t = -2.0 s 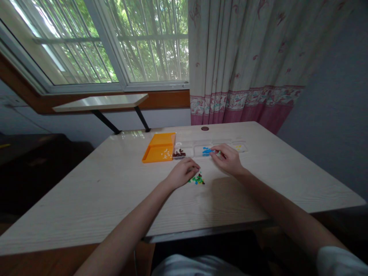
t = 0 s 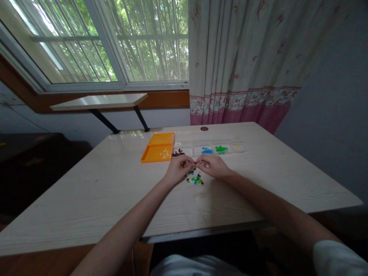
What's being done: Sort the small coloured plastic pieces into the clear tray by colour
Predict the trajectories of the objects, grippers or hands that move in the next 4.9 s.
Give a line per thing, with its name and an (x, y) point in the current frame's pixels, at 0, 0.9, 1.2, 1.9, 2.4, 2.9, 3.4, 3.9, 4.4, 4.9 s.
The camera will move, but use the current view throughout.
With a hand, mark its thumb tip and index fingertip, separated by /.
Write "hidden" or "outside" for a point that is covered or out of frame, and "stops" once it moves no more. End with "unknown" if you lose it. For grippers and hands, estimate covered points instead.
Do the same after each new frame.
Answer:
small brown plastic piece: (195, 163) (190, 155) (189, 155) hidden hidden hidden hidden hidden hidden hidden
small green plastic piece: hidden hidden hidden hidden (196, 166) (195, 164) (198, 161) (208, 154) (209, 151) (220, 144)
left hand: (194, 165)/(194, 164) (188, 157)/(188, 157) (187, 157)/(187, 157) (192, 164)/(193, 161) (195, 170)/(195, 168) (193, 167)/(194, 165) (193, 165)/(194, 164) (196, 170)/(196, 170) (194, 168)/(195, 171) (189, 167)/(191, 169)
right hand: (198, 166)/(197, 164) (195, 180)/(194, 180) (196, 180)/(194, 179) (196, 165)/(197, 167) (196, 166)/(197, 168) (197, 167)/(196, 164) (201, 164)/(199, 162) (208, 155)/(206, 152) (210, 155)/(208, 151) (222, 146)/(222, 145)

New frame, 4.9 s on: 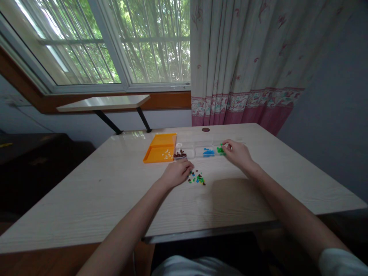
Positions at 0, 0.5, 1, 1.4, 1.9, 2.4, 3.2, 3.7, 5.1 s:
small brown plastic piece: hidden hidden (197, 164) (197, 164) (190, 155) (189, 153) (186, 154) hidden hidden
left hand: (191, 168)/(192, 169) (191, 173)/(195, 174) (196, 165)/(198, 165) (197, 166)/(198, 166) (188, 158)/(189, 157) (187, 157)/(187, 155) (185, 157)/(187, 156) (197, 169)/(197, 169) (196, 170)/(198, 170)
right hand: (224, 147)/(223, 146) (217, 154)/(215, 151) (197, 169)/(196, 168) (198, 168)/(198, 167) (203, 172)/(202, 171) (203, 173)/(202, 173) (202, 167)/(201, 168) (200, 167)/(199, 167) (203, 171)/(201, 170)

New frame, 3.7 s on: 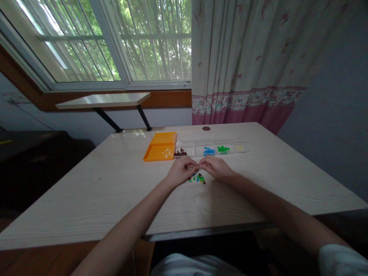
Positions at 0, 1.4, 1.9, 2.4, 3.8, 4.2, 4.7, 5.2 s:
small green plastic piece: hidden (199, 169) (200, 166) (200, 164) (211, 154) (211, 152) (218, 144) (223, 143)
right hand: (201, 166)/(199, 165) (204, 170)/(202, 169) (202, 167)/(199, 166) (202, 167)/(201, 165) (212, 153)/(210, 153) (212, 152)/(211, 152) (220, 145)/(218, 144) (225, 145)/(224, 145)

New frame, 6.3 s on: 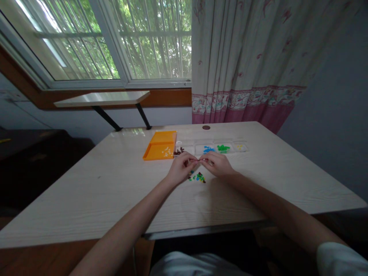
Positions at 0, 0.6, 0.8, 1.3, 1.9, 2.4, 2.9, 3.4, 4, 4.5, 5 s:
small brown plastic piece: (198, 160) (193, 154) (192, 153) (192, 153) (192, 153) (178, 145) hidden hidden hidden hidden hidden
small blue plastic piece: hidden hidden hidden hidden (199, 167) (199, 163) (198, 164) (197, 163) (199, 161) (211, 153) (212, 151)
left hand: (197, 162)/(197, 162) (191, 157)/(192, 156) (190, 155)/(191, 155) (191, 156)/(191, 155) (191, 155)/(191, 155) (180, 148)/(180, 146) (196, 165)/(197, 165) (195, 165)/(196, 165) (195, 163)/(197, 162) (191, 168)/(193, 168) (192, 169)/(193, 169)
right hand: (202, 162)/(200, 161) (201, 166)/(195, 164) (200, 170)/(190, 170) (201, 169)/(198, 169) (201, 168)/(199, 168) (201, 164)/(199, 163) (200, 165)/(199, 163) (199, 165)/(198, 163) (202, 162)/(200, 162) (212, 153)/(210, 152) (213, 152)/(210, 152)

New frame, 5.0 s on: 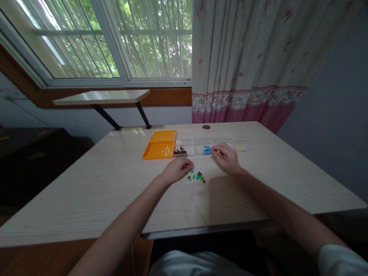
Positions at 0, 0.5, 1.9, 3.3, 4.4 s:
small green plastic piece: hidden hidden (197, 163) (207, 154) (225, 140)
left hand: (191, 168)/(193, 169) (189, 167)/(191, 169) (196, 164)/(197, 164) (186, 169)/(186, 171) (185, 172)/(186, 173)
right hand: (213, 152)/(210, 151) (215, 147)/(214, 147) (198, 165)/(197, 167) (209, 155)/(207, 155) (227, 141)/(225, 140)

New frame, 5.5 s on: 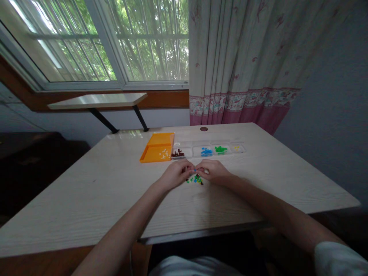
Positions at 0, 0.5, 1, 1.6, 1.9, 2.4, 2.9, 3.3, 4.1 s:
small blue plastic piece: (194, 169) (195, 170) (202, 158) (210, 152) (209, 151) (210, 145) hidden hidden hidden
small blue plastic piece: hidden hidden hidden hidden hidden (194, 166) (192, 162) (195, 164) (207, 153)
left hand: (194, 171)/(194, 172) (195, 172)/(194, 171) (192, 174)/(189, 173) (190, 174)/(192, 174) (190, 173)/(193, 173) (191, 167)/(193, 167) (192, 163)/(192, 162) (196, 166)/(194, 165) (188, 174)/(188, 174)
right hand: (198, 172)/(196, 171) (198, 172)/(196, 171) (205, 160)/(202, 160) (212, 153)/(208, 152) (211, 153)/(208, 151) (213, 147)/(211, 146) (201, 162)/(197, 160) (198, 166)/(195, 165) (209, 155)/(207, 154)

